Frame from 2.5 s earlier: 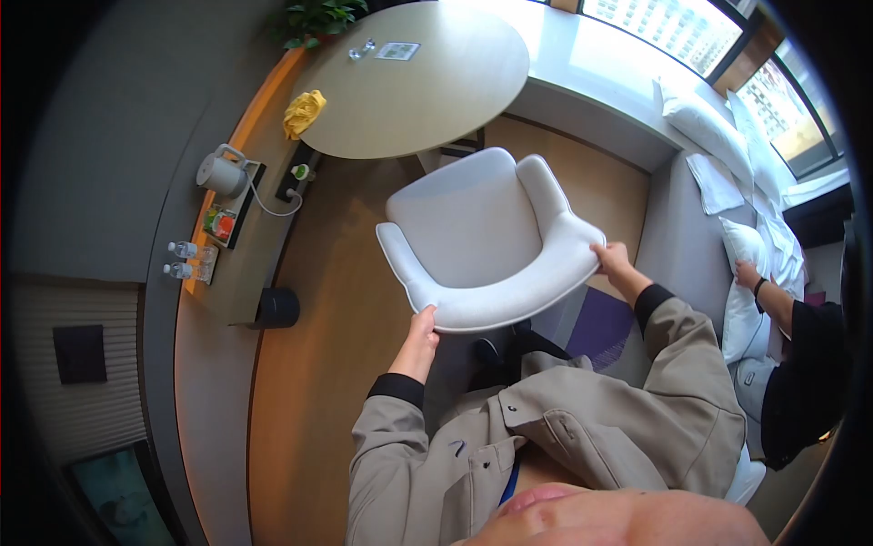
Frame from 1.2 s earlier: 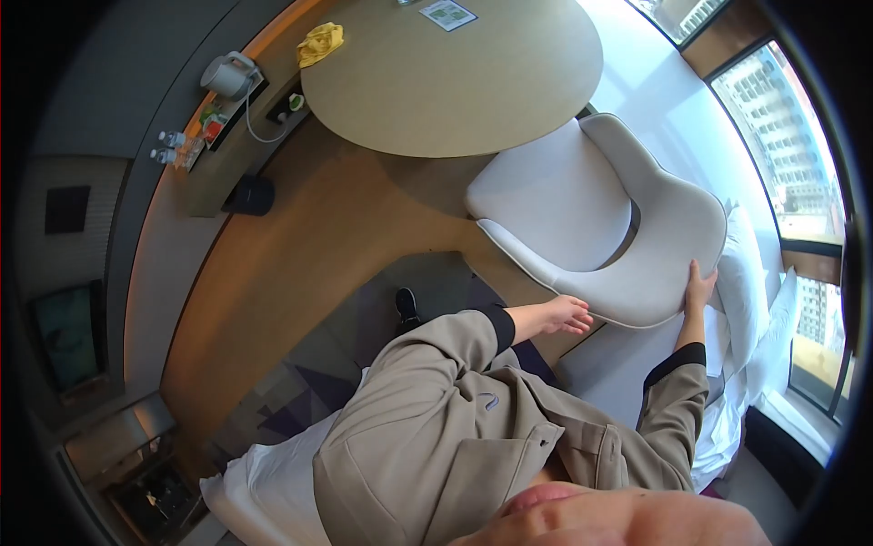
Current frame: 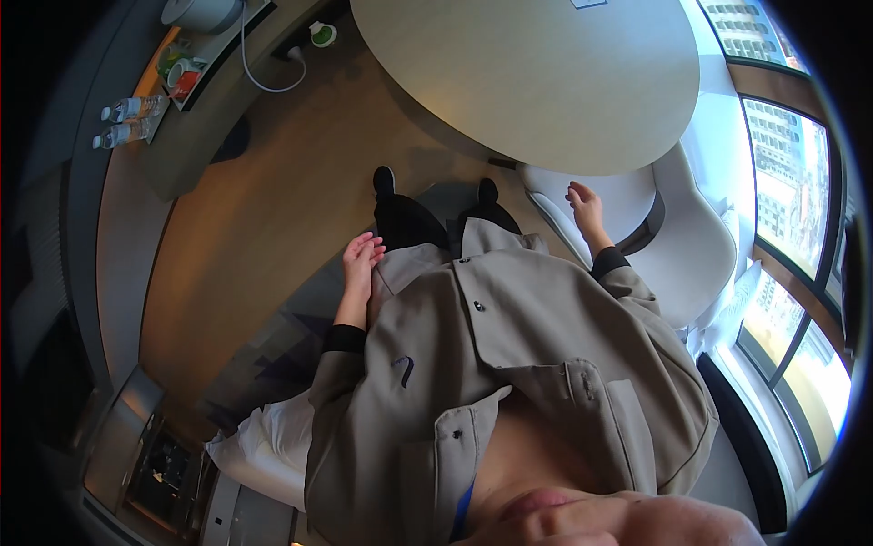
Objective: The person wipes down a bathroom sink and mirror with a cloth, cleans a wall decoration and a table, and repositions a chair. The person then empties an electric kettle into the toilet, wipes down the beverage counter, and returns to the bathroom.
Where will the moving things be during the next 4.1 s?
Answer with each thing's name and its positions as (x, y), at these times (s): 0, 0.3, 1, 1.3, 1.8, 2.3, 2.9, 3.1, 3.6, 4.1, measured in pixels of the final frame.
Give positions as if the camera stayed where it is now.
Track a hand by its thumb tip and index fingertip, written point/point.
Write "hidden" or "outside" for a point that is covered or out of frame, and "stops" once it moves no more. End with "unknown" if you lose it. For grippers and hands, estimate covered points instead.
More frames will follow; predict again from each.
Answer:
white electric kettle: (202, 11) (202, 11) (202, 11) (202, 11) (202, 11) outside outside stops
round grey kettle base with cord: hidden hidden hidden hidden hidden hidden (223, 11) (229, 6) (230, 9) (133, 75)
left hand: (370, 241)/(371, 234) (293, 214)/(297, 207) (254, 166)/(258, 160) (243, 86)/(243, 80) (264, 30)/(254, 31) (265, 33)/(254, 30) (238, 9)/(205, 18) outside/(211, 10) (253, 2)/outside (119, 90)/(141, 59)
right hand: (569, 190)/(569, 184) (520, 195)/(521, 189) (371, 113)/(375, 111) (308, 72)/(319, 74) (287, 60)/(294, 57) outside outside outside outside (151, 55)/(128, 59)

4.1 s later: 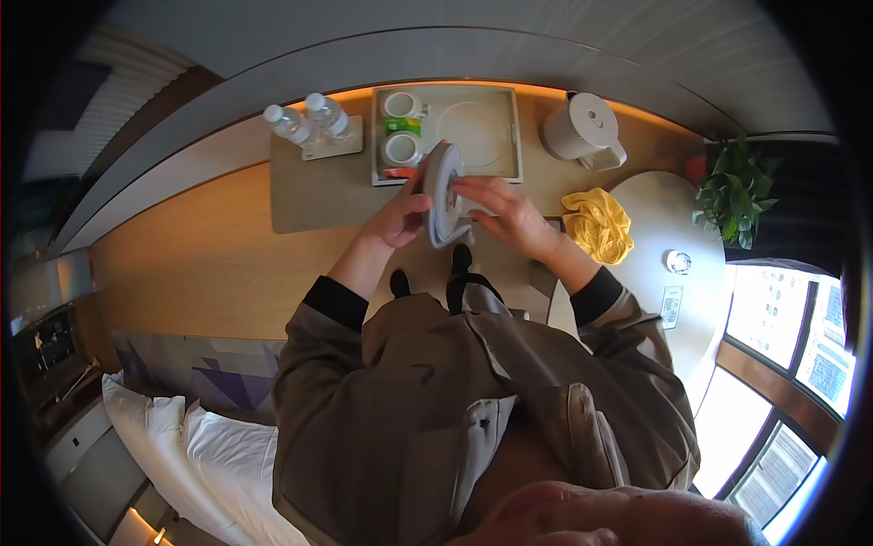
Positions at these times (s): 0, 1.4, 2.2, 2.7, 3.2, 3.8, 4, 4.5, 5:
round grey kettle base with cord: (443, 194) (248, 412) (243, 404) (249, 372) (429, 192) (465, 129) (474, 134) (487, 136) (479, 123)
left hand: (428, 202)/(440, 152) (223, 451)/(235, 354) (214, 445)/(220, 332) (241, 440)/(225, 300) (459, 195)/(415, 147) (489, 119)/(437, 109) (484, 107)/(449, 132) (485, 163)/(484, 123) (481, 146)/(476, 110)
right hand: (481, 210)/(466, 182) (282, 406)/(250, 431) (269, 394)/(236, 403) (267, 375)/(260, 348) (515, 218)/(527, 204) (600, 154)/(615, 151) (602, 154)/(613, 152) (604, 162)/(606, 154) (605, 157)/(609, 147)

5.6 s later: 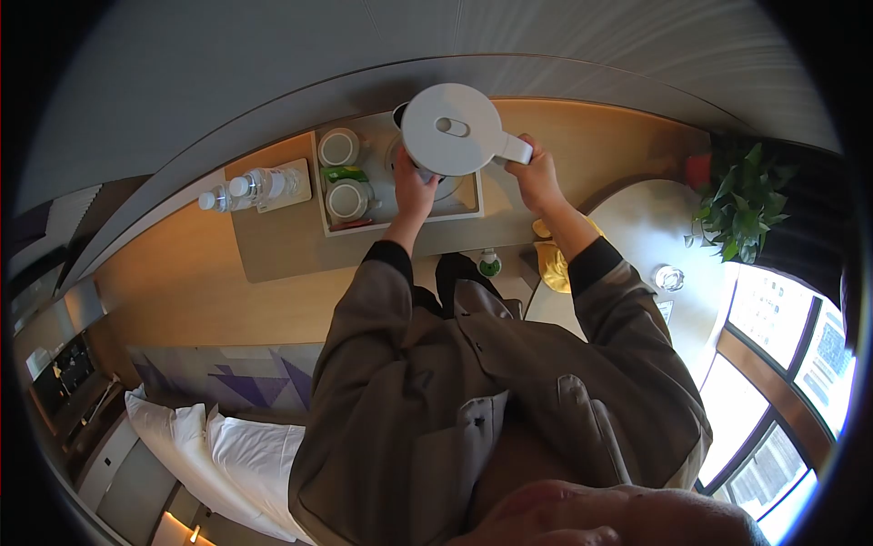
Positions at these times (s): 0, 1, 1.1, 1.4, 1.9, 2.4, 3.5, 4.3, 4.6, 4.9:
white electric kettle: (450, 132) (424, 153) (424, 152) (417, 147) (431, 148) (430, 166) (160, 397) (123, 389) (117, 394) (112, 398)
yellow cloth: (552, 261) (552, 261) (552, 261) (552, 261) (552, 261) (578, 244) (123, 169) (130, 322) (130, 296) (114, 283)
left hand: (433, 175)/(410, 148) (438, 175)/(415, 155) (449, 176)/(422, 155) (500, 194)/(493, 169) (495, 129)/(494, 132) (484, 195)/(470, 180) (192, 400)/(190, 405) (133, 389)/(134, 388) (124, 393)/(126, 393) (118, 397)/(120, 397)
right hand: (504, 166)/(505, 149) (474, 156)/(471, 136) (476, 157)/(473, 136) (475, 155)/(471, 134) (573, 214)/(583, 186) (590, 252)/(597, 238) (130, 175)/(122, 165) (126, 322)/(127, 318) (128, 298)/(131, 294) (111, 285)/(114, 284)

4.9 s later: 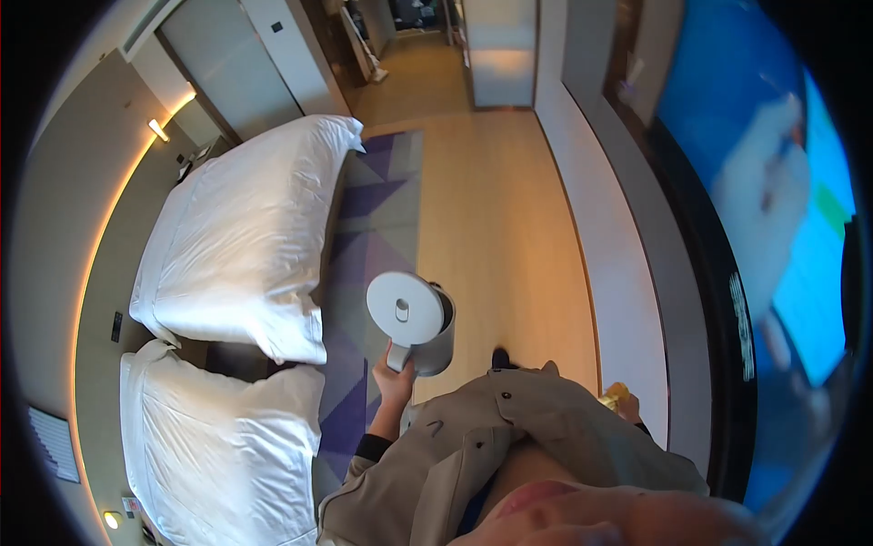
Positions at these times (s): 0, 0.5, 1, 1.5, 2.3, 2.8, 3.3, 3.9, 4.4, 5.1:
white electric kettle: (413, 321) (376, 132) (383, 61) (359, 46) (326, 42) (294, 54) (268, 74) (253, 95) (243, 90) (247, 97)
yellow cloth: (614, 396) (487, 160) (451, 99) (431, 69) (362, 46) (336, 53) (288, 89) (274, 112) (242, 90) (235, 93)
white toilet lid: hidden hidden hidden hidden (255, 105) (255, 105) (255, 105) (256, 116) (234, 97) (230, 104)
left hand: (411, 361)/(407, 355) (373, 149)/(369, 147) (381, 71)/(378, 73) (358, 51)/(357, 52) (329, 43)/(328, 44) (300, 53)/(299, 54) (273, 70)/(271, 71) (256, 88)/(255, 90) (247, 83)/(245, 85) unknown
right hand: (616, 394)/(612, 392) (493, 152)/(494, 150) (497, 109)/(495, 109) (430, 61)/(432, 63) (360, 39)/(361, 40) (328, 48)/(329, 51) (283, 84)/(284, 86) (270, 106)/(270, 109) (238, 84)/(237, 87) unknown

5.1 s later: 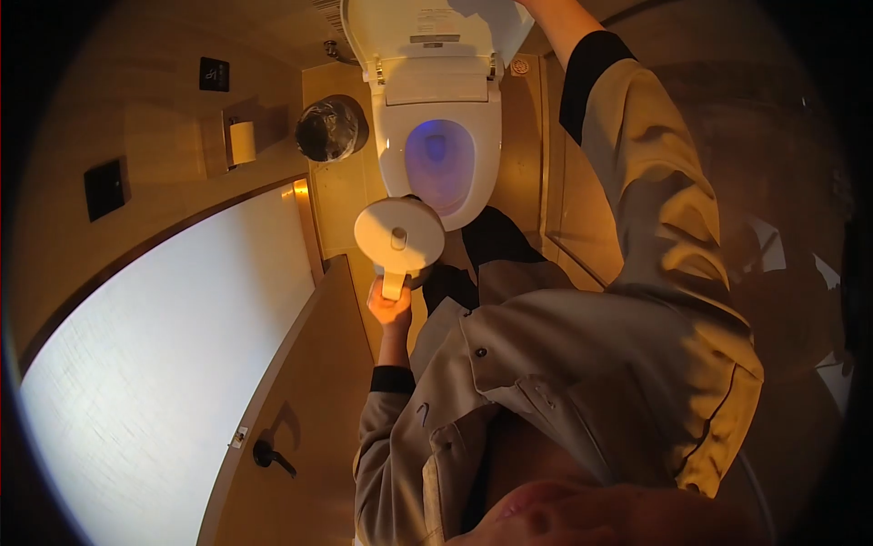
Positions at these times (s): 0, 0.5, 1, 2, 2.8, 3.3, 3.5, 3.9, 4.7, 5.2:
white electric kettle: (400, 222) (432, 184) (439, 186) (463, 359) (423, 476) (408, 499) (406, 502) (407, 531) (370, 532) (367, 540)
yellow cloth: (519, 64) (531, 18) (576, 86) hidden hidden hidden hidden hidden hidden hidden
white toilet lid: (432, 48) (436, 18) (436, 18) (436, 18) hidden hidden hidden hidden hidden hidden

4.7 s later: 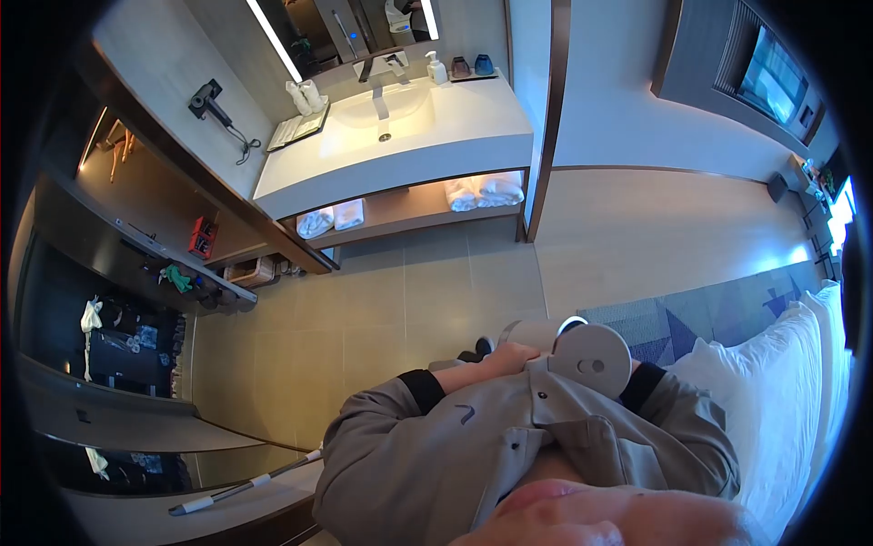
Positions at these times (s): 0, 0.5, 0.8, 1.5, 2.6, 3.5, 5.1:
white electric kettle: (567, 351) (582, 243) (542, 190) (370, 181) (322, 194) (334, 176) (714, 156)
yellow cloth: hidden hidden (585, 191) (411, 50) (420, 67) (402, 104) hidden
left hand: (533, 368)/(532, 360) (551, 259)/(553, 247) (513, 211)/(513, 201) (373, 196)/(368, 197) (319, 204)/(318, 207) (324, 186)/(322, 188) (695, 141)/(693, 139)
right hand: (561, 344)/(554, 335) (582, 233)/(573, 234) (554, 168)/(545, 173) (405, 56)/(404, 55) (411, 65)/(415, 66) (398, 95)/(401, 97) (672, 375)/(675, 382)

